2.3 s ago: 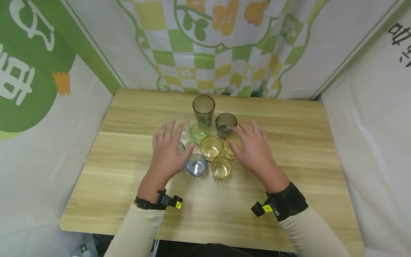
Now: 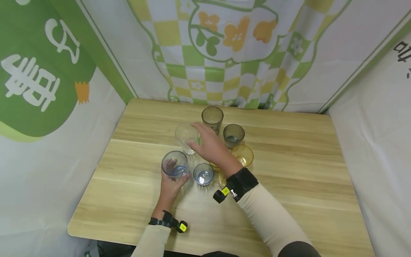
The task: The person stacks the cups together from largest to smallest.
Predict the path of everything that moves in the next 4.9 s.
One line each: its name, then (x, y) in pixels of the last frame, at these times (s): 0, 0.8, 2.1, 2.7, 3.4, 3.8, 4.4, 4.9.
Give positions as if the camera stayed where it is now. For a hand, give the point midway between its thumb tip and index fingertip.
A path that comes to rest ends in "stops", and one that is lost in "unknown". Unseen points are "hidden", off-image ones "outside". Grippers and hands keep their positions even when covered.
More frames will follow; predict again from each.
tall blue glass: (176, 166) (176, 167) (178, 169) (178, 169) (177, 169) (176, 173) (182, 178) (184, 179)
tall clear glass: (187, 138) (185, 138) (192, 150) (194, 148) (189, 147) (182, 155) (181, 162) (183, 164)
left hand: (176, 166) (176, 167) (179, 168) (178, 169) (178, 169) (178, 168) (183, 169) (185, 169)
right hand: (185, 133) (175, 134) (184, 150) (185, 147) (181, 150) (176, 156) (173, 161) (174, 163)

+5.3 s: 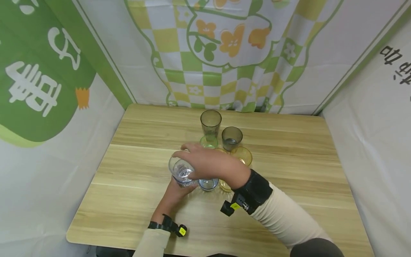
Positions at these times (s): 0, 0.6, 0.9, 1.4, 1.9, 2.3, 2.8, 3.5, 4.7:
right hand: (176, 165) (191, 151) (196, 144) (201, 128) (197, 119) (193, 119) (194, 120) (197, 122) (204, 127)

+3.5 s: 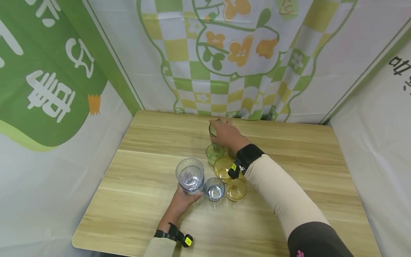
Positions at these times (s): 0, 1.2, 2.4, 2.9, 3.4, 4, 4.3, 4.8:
tall smoky gray glass: (216, 133) (221, 136) (218, 154) (199, 163) (192, 163) (188, 167) (188, 171) (189, 168)
right hand: (204, 129) (211, 134) (206, 155) (186, 166) (180, 168) (176, 171) (179, 170) (197, 158)

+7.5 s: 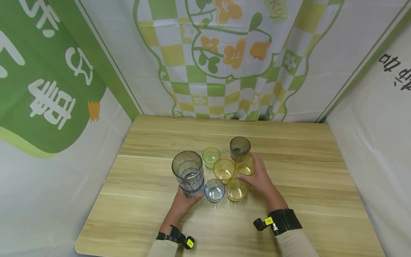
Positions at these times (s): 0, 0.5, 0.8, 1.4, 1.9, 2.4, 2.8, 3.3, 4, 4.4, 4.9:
tall yellow glass: (245, 166) (245, 166) (244, 166) (247, 166) (251, 169) (255, 172) (259, 177) (266, 186) (264, 209) (262, 207) (255, 198)
right hand: (237, 163) (233, 161) (232, 161) (238, 161) (242, 164) (249, 169) (256, 176) (261, 183) (255, 202) (252, 200) (244, 191)

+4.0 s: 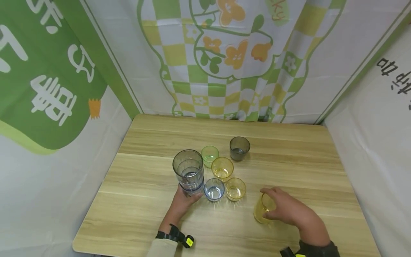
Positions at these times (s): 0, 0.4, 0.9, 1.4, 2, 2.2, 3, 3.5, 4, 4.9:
tall smoky gray glass: (189, 168) (189, 168) (189, 167) (188, 168) (187, 168) (186, 169) (185, 175) (186, 177) stops
tall yellow glass: (265, 208) (263, 205) (257, 194) (241, 183) (213, 171) (203, 167) (190, 160) stops
right hand: (254, 201) (251, 199) (244, 190) (229, 180) (200, 177) (192, 174) (176, 166) (182, 171) (188, 172) (217, 185)

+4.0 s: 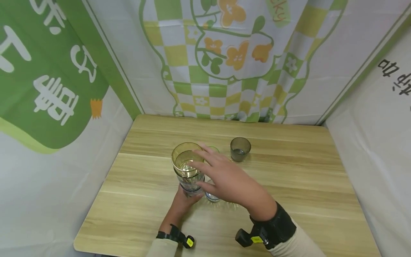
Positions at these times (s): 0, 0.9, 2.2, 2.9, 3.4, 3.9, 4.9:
short smoky gray glass: (240, 149) (240, 149) (240, 149) (238, 149) (236, 148) (237, 150) (245, 173)
right hand: (188, 172) (218, 185) (223, 175) (226, 147) (224, 145) (225, 148) (234, 172)

